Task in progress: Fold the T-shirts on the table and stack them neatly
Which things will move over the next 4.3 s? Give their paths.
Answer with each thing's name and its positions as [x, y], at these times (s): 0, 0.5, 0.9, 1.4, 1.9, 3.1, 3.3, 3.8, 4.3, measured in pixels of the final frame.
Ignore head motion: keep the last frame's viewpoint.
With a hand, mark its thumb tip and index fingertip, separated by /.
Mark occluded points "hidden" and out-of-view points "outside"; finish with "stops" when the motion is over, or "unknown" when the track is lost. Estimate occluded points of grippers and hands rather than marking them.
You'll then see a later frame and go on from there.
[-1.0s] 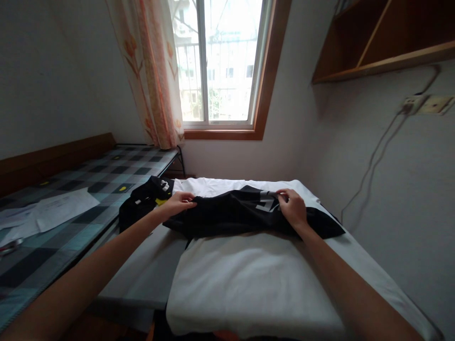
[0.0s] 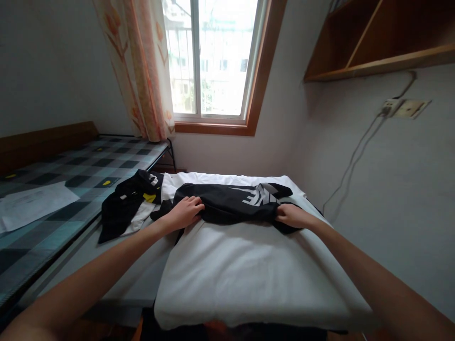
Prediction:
black Nike T-shirt: [231, 204] [237, 190] [237, 213] [230, 212] [236, 212] [270, 209] [268, 209] [237, 211] [237, 215]
left hand: [201, 216]/[205, 211] [190, 164]/[188, 164] [201, 208]/[191, 211] [203, 197]/[200, 191] [220, 225]/[234, 225] [262, 228]/[261, 221] [245, 206]/[241, 201] [196, 200]/[194, 194] [199, 206]/[205, 202]
right hand: [274, 216]/[281, 218] [300, 166]/[299, 172] [255, 193]/[252, 191] [223, 199]/[216, 193] [212, 199]/[209, 191] [306, 219]/[295, 206] [301, 211]/[294, 203] [295, 200]/[295, 199] [282, 198]/[279, 200]

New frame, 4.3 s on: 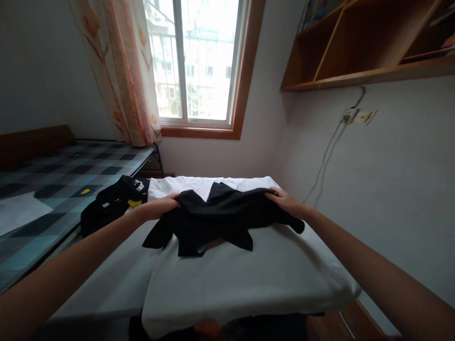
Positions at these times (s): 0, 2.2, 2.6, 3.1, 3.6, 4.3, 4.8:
black Nike T-shirt: [224, 215] [245, 254] [244, 259] [242, 253] [240, 258] [233, 224] [234, 229]
left hand: [186, 209]/[192, 205] [181, 201]/[182, 192] [194, 199]/[184, 204] [184, 187]/[185, 187] [181, 196]/[182, 196] [183, 161]/[181, 161] [174, 175]/[173, 177]
right hand: [263, 197]/[262, 198] [290, 204]/[285, 198] [268, 205]/[267, 206] [271, 200]/[270, 200] [258, 206]/[258, 206] [251, 160]/[253, 154] [249, 186]/[250, 181]

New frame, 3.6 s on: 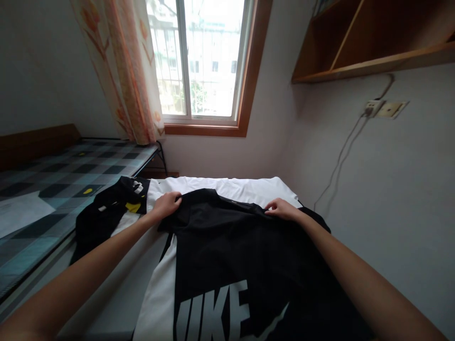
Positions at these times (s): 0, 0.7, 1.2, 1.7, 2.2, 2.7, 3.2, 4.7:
black Nike T-shirt: [245, 268] [237, 228] [238, 232] [241, 236] [244, 234] [243, 232] stops
large white T-shirt: [160, 289] [160, 289] [160, 289] [160, 289] [160, 289] [160, 289] [170, 275] [175, 269]
left hand: [182, 198]/[183, 198] [184, 161]/[183, 161] [174, 176]/[174, 177] [178, 190]/[172, 188] [177, 191]/[172, 190] [168, 184]/[168, 190] [156, 186]/[149, 187] [168, 194]/[171, 194]
right hand: [266, 211]/[265, 211] [258, 160]/[261, 153] [255, 188]/[257, 182] [288, 187]/[289, 188] [267, 182]/[267, 178] [215, 191]/[217, 186] [167, 217]/[165, 198] [187, 193]/[183, 187]

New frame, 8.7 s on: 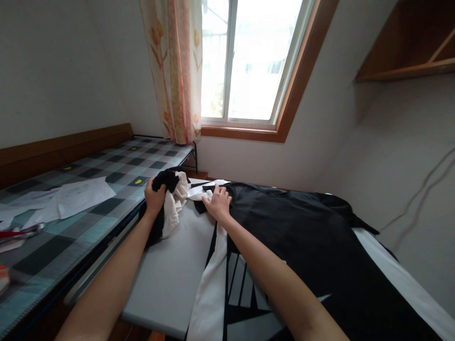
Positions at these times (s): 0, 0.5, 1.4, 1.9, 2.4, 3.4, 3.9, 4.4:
black Nike T-shirt: [299, 256] [297, 258] [300, 259] [302, 262] [335, 323] stops
black T-shirt with small white lettering: [164, 188] [156, 186] [171, 191] [175, 193] [276, 188] [299, 198] [292, 231] [290, 228]
large white T-shirt: [214, 275] [213, 275] [210, 300] stops
crumpled cream T-shirt: [175, 201] [173, 198] [187, 220] stops
left hand: [163, 185]/[160, 181] [156, 183]/[153, 181] [179, 186]/[175, 180] [159, 170]/[165, 162] [296, 150]/[298, 136] [230, 171]/[233, 171] [235, 233]/[236, 233] [249, 231]/[240, 225]
right hand: [205, 196]/[214, 185] [194, 206]/[194, 208] [215, 205]/[212, 201] [214, 205]/[210, 201] [288, 181]/[277, 174] [424, 197]/[430, 193] [388, 264]/[413, 275] [339, 238]/[337, 234]

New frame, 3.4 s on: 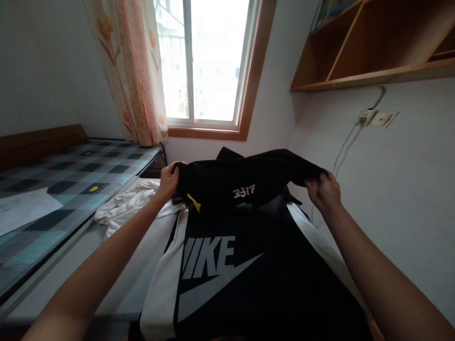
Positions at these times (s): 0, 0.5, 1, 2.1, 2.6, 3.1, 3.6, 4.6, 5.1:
black T-shirt with small white lettering: [242, 182] [239, 210] [241, 208] [189, 216] [195, 212] [199, 212] [193, 212] [205, 189] [238, 158]
left hand: [183, 165]/[188, 165] [188, 217]/[192, 219] [205, 216]/[200, 214] [167, 173]/[168, 171] [200, 187]/[199, 190] [195, 208]/[205, 200] [183, 185]/[182, 186] [180, 178]/[185, 167] [195, 147]/[204, 137]
right hand: [316, 172]/[318, 169] [303, 222]/[315, 226] [275, 211]/[275, 208] [237, 207]/[238, 204] [224, 187]/[228, 188] [223, 181]/[229, 181] [239, 213]/[240, 207] [245, 166]/[246, 165] [290, 123]/[292, 122]

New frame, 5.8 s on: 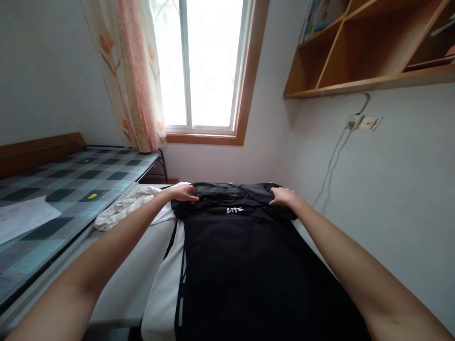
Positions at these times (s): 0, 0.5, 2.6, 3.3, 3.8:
black T-shirt with small white lettering: [249, 265] [240, 253] [238, 238] [236, 242] [236, 242]
right hand: [271, 203]/[271, 194] [256, 196]/[259, 195] [280, 184]/[281, 182] [243, 194]/[249, 190] [239, 196]/[242, 191]

